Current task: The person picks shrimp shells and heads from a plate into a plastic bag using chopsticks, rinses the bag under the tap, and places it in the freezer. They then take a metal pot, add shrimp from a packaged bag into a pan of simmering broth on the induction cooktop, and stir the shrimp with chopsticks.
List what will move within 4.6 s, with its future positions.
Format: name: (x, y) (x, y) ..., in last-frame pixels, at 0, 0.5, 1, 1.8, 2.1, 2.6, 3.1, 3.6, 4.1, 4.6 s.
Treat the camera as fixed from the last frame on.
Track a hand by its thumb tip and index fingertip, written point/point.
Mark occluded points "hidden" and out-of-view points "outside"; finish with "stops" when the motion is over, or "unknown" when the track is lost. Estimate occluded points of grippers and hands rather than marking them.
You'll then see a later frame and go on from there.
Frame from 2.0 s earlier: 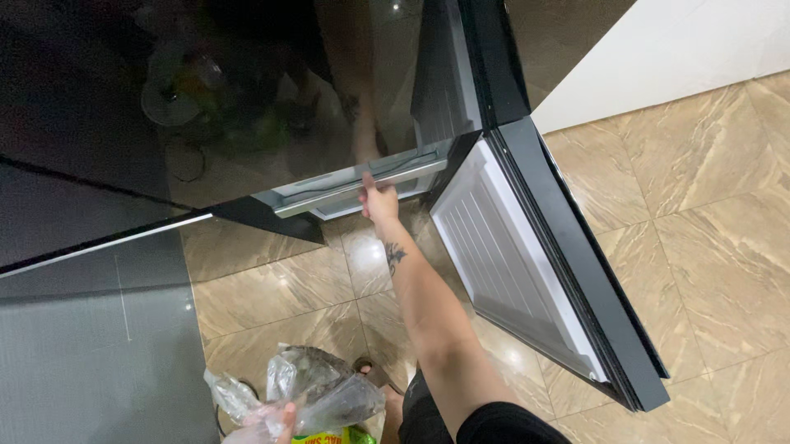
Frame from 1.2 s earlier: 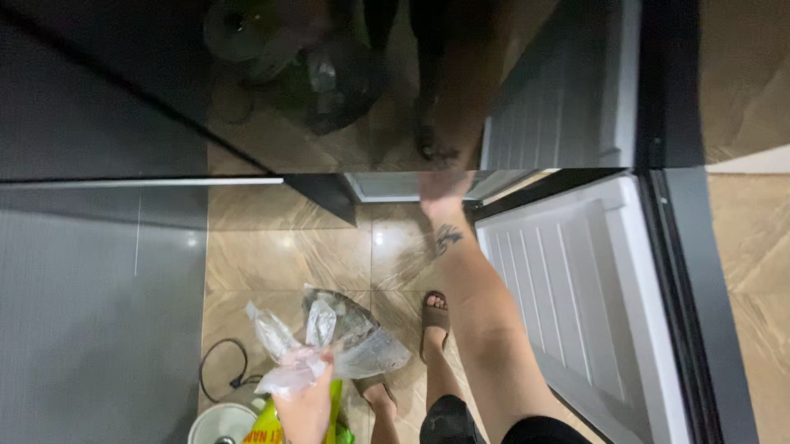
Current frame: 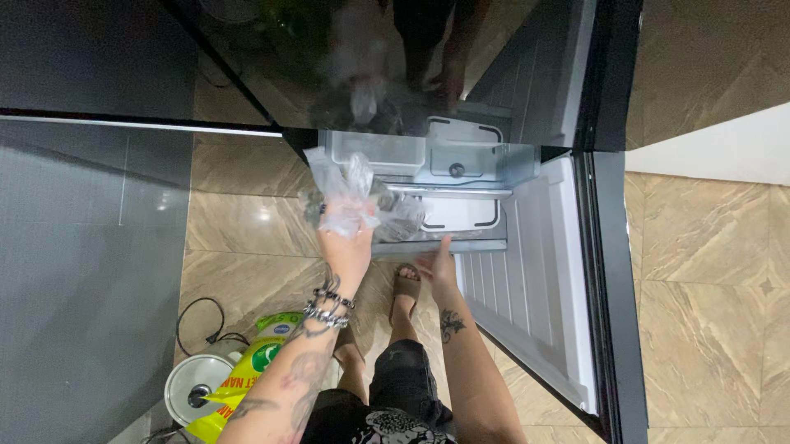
black freezer door with white lining: (562, 286) (562, 286) (562, 286) (562, 286) (562, 286) (562, 286) (539, 292) (458, 285) (309, 125) (309, 125)
shallow clear freezer drawer: (420, 170) (419, 167) (413, 142) (406, 146) (406, 146) (406, 146) (406, 146) (406, 146) hidden hidden
deep freezer drawer with grey front: (422, 226) (422, 216) (422, 216) (422, 203) (416, 178) (397, 159) (379, 225) (379, 225) hidden hidden
clear plastic bag of shrimp: (364, 207) (364, 206) (378, 181) (377, 173) (377, 173) hidden hidden hidden hidden hidden
left hand: (374, 209)/(363, 201) (381, 244)/(362, 206) (392, 189)/(408, 168) (367, 220)/(371, 194) (314, 265)/(312, 251) (289, 354)/(292, 343) (324, 308)/(330, 301) (399, 316)/(411, 312) (548, 284)/(552, 274) (778, 238)/(777, 218)
right hand: (447, 221)/(416, 244) (451, 177)/(433, 180) (444, 150)/(429, 147) (418, 226)/(404, 231) (412, 173)/(399, 175) (405, 133)/(403, 124) (590, 351)/(626, 350) (424, 367)/(425, 334) (651, 359)/(631, 340) (773, 356)/(750, 341)

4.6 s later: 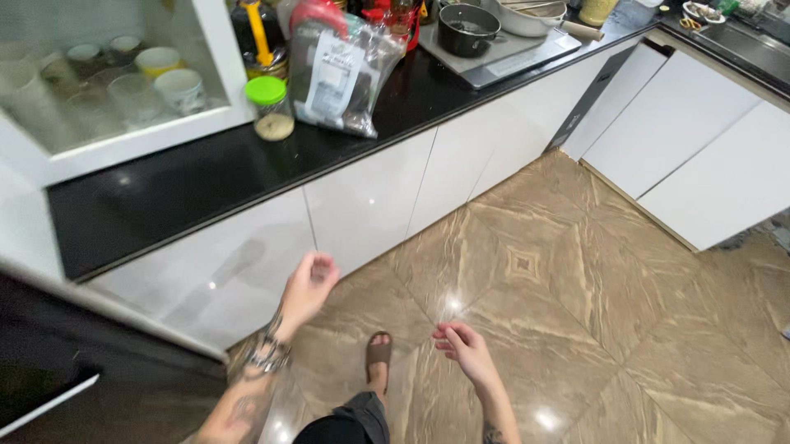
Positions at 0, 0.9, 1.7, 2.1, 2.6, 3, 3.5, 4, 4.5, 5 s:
Natureat roasted seaweed bag: (342, 76) (442, 49) (704, 50) (735, 38) (736, 30) (725, 17) (721, 3) (707, 2) outside outside
left hand: (339, 268)/(332, 257) (467, 14)/(465, 18) (709, 17)/(706, 12) (737, 12)/(737, 10) (749, 0)/outside outside outside outside outside outside
right hand: (448, 327)/(438, 326) (585, 200)/(576, 202) (752, 46)/(754, 44) (774, 28)/(776, 22) (751, 6)/(751, 6) outside outside outside outside outside

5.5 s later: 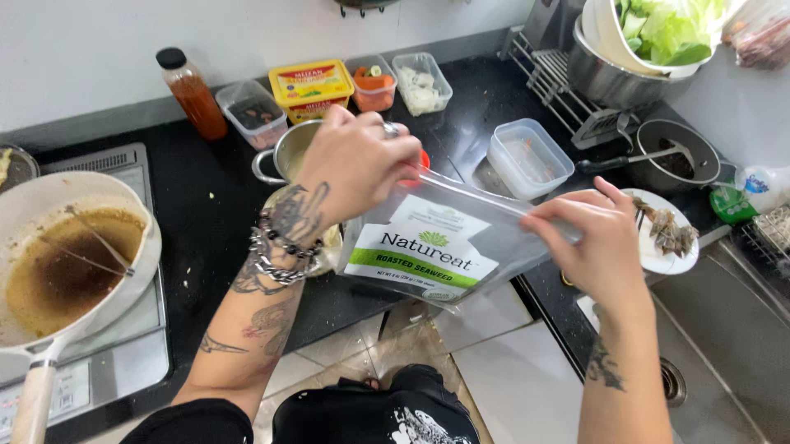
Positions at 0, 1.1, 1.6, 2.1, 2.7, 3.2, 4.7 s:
Natureat roasted seaweed bag: (432, 241) (456, 37) (423, 35) outside outside outside hidden
left hand: (417, 173)/(410, 167) outside (349, 48)/(352, 40) outside unknown
right hand: (522, 222)/(530, 222) outside outside outside outside outside outside

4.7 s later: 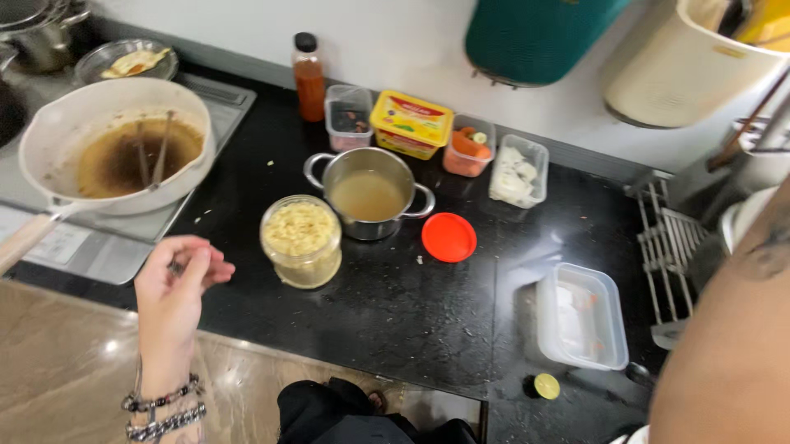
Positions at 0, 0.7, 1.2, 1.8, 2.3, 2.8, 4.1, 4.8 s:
small stainless steel pot: (368, 192) (357, 184) (358, 176) outside outside outside outside outside
left hand: (204, 250)/(207, 243) (303, 153)/(299, 171) (312, 144)/(308, 161) (386, 319)/(354, 328) outside outside outside outside
right hand: outside (425, 199)/(421, 214) (441, 193)/(430, 211) outside outside outside outside outside

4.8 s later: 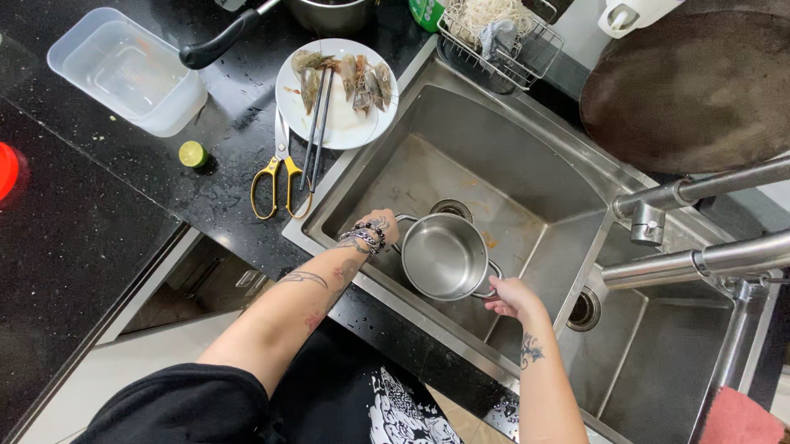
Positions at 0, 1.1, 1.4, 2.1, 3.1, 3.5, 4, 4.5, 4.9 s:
small stainless steel pot: (444, 257) (418, 253) stops
left hand: (392, 231)/(388, 229) (354, 235)/(358, 230) (242, 249)/(247, 245) outside outside outside outside outside outside
right hand: (485, 272)/(482, 289) (413, 205)/(413, 196) (337, 157)/(337, 150) outside outside outside outside outside outside

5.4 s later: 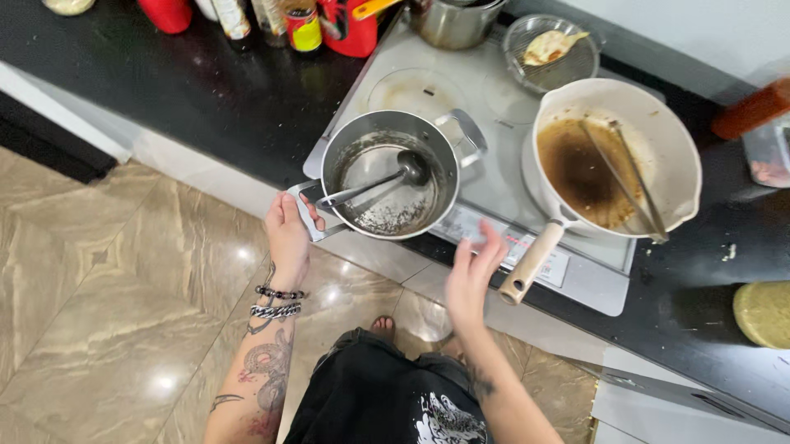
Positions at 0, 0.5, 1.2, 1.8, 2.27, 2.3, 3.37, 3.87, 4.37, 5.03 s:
grey two-handled pot with ladle: (389, 175) (371, 206) (413, 277) outside outside outside outside outside outside outside
left hand: (287, 193)/(305, 201) (254, 215)/(276, 222) (214, 244)/(249, 252) outside outside outside outside outside outside outside
right hand: (465, 242)/(483, 224) (481, 207)/(462, 203) (593, 313)/(563, 305) outside outside outside outside outside outside outside

